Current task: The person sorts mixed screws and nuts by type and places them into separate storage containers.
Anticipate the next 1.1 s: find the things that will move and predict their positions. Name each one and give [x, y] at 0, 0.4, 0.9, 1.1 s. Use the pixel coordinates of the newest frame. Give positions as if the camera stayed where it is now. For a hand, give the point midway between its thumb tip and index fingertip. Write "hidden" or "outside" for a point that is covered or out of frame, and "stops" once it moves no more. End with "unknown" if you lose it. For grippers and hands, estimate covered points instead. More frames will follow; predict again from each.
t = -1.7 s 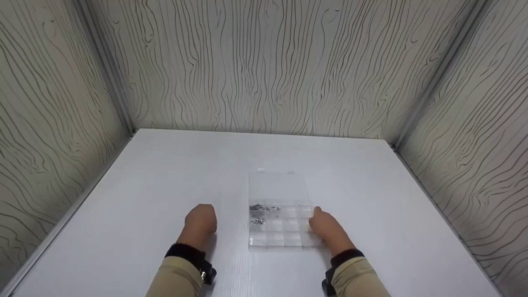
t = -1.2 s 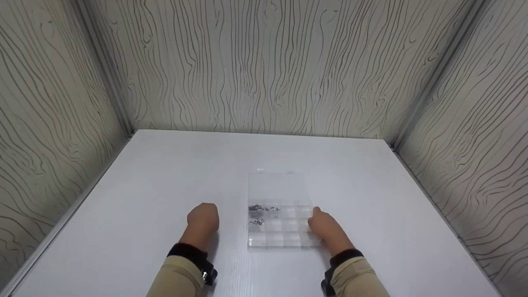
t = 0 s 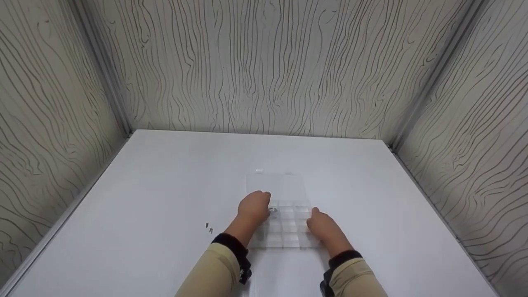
left hand: [273, 212] [253, 212] [217, 220] [213, 228]

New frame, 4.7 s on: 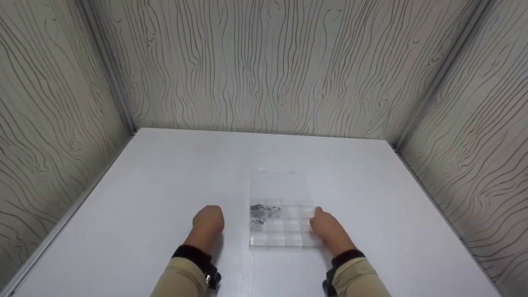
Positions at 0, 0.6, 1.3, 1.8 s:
left hand: [222, 229] [236, 219] [272, 210] [272, 212]

